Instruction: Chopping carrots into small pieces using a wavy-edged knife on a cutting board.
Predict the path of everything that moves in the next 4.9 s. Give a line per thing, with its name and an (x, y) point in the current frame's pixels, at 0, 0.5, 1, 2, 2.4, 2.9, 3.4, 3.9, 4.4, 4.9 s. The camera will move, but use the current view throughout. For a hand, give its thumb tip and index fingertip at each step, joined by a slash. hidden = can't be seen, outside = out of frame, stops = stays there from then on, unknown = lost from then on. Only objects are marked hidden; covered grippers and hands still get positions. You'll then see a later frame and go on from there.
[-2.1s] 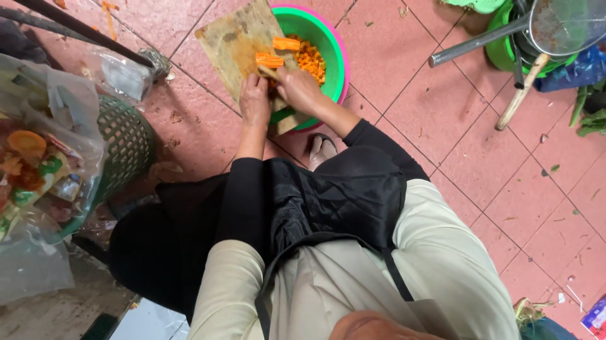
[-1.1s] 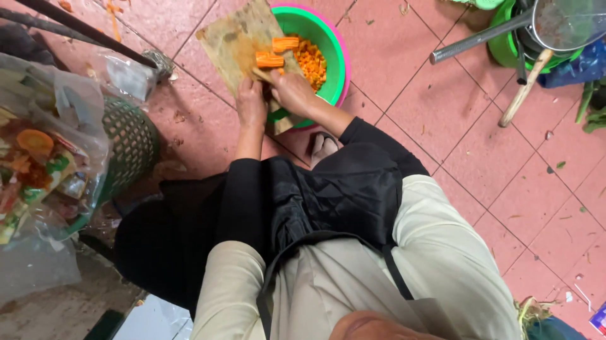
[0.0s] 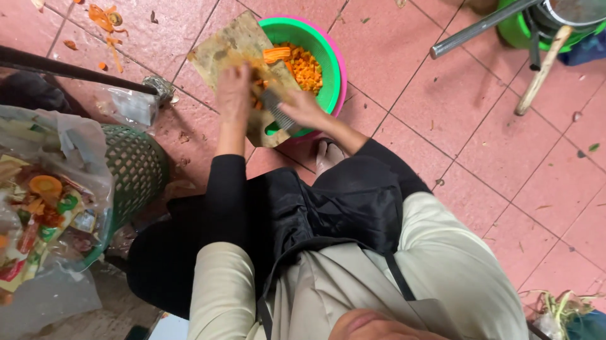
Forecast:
wavy-edged knife with wooden handle: (277, 106) (283, 74) (253, 71) (260, 65) (252, 63) (252, 69) (259, 66) (273, 62) (291, 84) (271, 76)
ridged carrot piece: (254, 66) (253, 88) (251, 84) (254, 79) (253, 83) (258, 91) (258, 84) (262, 80) (268, 89) (265, 85)
left hand: (243, 81)/(245, 64) (255, 94)/(238, 79) (258, 87)/(251, 86) (260, 81)/(253, 79) (259, 84)/(255, 81) (260, 87)/(258, 85) (259, 81)/(257, 77) (254, 84)/(255, 75) (262, 90)/(265, 82) (265, 96)/(261, 78)
right hand: (279, 103)/(278, 93) (282, 80)/(291, 74) (263, 83)/(268, 74) (267, 79)/(273, 74) (261, 78)/(265, 68) (262, 80)/(266, 73) (263, 79)/(267, 74) (274, 70)/(279, 59) (293, 94)/(299, 85) (279, 92)/(280, 77)

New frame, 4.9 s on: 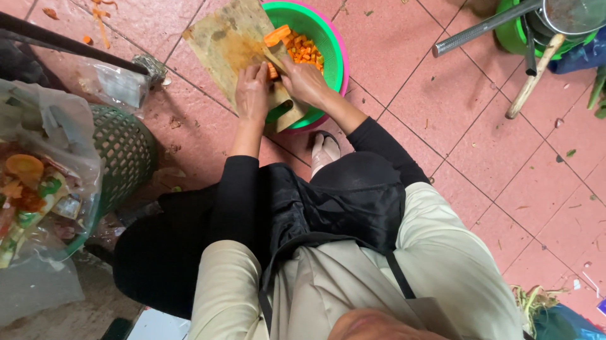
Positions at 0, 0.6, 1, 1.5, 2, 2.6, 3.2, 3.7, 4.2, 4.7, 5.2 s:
wavy-edged knife with wooden handle: (276, 62) (265, 57) (272, 51) (263, 56) (257, 67) (261, 60) (265, 61) (271, 62) (285, 58) (273, 97) (280, 60)
ridged carrot piece: (271, 71) (267, 67) (265, 65) hidden hidden (257, 74) (260, 75) (260, 74) (268, 65) (281, 67) hidden
ridged carrot piece: (276, 36) (276, 36) (276, 36) (276, 36) (276, 36) (276, 36) (276, 36) (276, 36) (276, 36) (269, 54) (263, 71)
left hand: (268, 82)/(265, 64) (264, 82)/(263, 69) (261, 74)/(259, 63) (261, 77)/(260, 68) (259, 78)/(259, 72) (256, 81)/(256, 77) (256, 84)/(256, 83) (257, 81)/(258, 79) (255, 74)/(255, 71) (251, 33)/(260, 14) (266, 84)/(258, 71)
right hand: (283, 79)/(284, 64) (275, 75)/(278, 63) (275, 68)/(277, 51) (271, 68)/(274, 57) (269, 73)/(270, 65) (269, 73)/(272, 63) (270, 75)/(274, 65) (271, 70)/(278, 62) (286, 65)/(288, 55) (283, 101)/(284, 92) (286, 66)/(292, 54)

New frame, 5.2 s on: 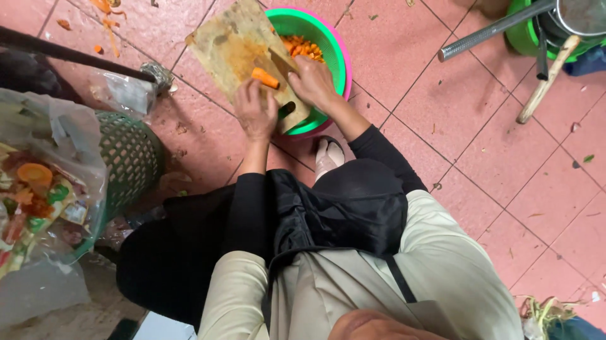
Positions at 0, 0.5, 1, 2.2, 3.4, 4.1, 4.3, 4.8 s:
wavy-edged knife with wooden handle: (283, 67) (262, 67) (266, 65) (271, 75) (268, 74) (271, 67) (272, 66) (267, 75)
left hand: (269, 91)/(261, 78) (264, 83)/(261, 77) (262, 80)/(261, 73) (269, 92)/(271, 86) (266, 90)/(270, 82) (264, 84)/(265, 82) (262, 88)/(263, 84) (254, 91)/(253, 86)
right hand: (289, 73)/(295, 61) (272, 77)/(277, 70) (274, 78)/(278, 70) (282, 85)/(286, 76) (278, 87)/(283, 80) (273, 72)/(280, 69) (275, 77)/(282, 73) (268, 82)/(270, 70)

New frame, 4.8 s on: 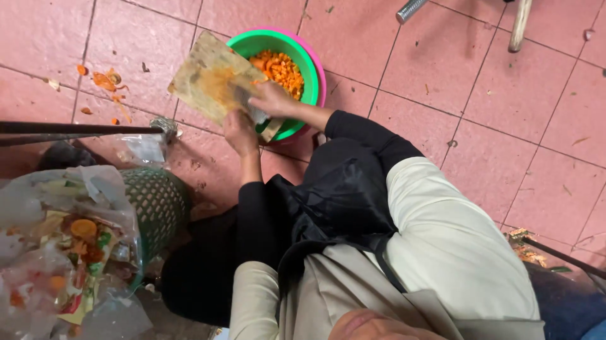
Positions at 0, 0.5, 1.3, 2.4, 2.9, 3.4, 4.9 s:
wavy-edged knife with wooden handle: (248, 98) (272, 83) (331, 37) (264, 90) (249, 93) (248, 98) (267, 74)
wooden cutting board: (223, 85) (233, 89) (296, 37) (240, 106) stops
thick carrot chunk: hidden hidden hidden (244, 100) (249, 101) (246, 102) (238, 86)
left hand: (242, 115)/(240, 112) (236, 126)/(217, 129) (270, 81)/(263, 69) (253, 107)/(235, 90) (249, 103)/(241, 98) (247, 102)/(243, 100) (242, 94)/(237, 94)
right hand: (250, 104)/(250, 94) (270, 83)/(273, 80) (333, 38)/(340, 34) (267, 95)/(268, 85) (259, 101)/(258, 89) (259, 105)/(259, 90) (271, 87)/(271, 75)

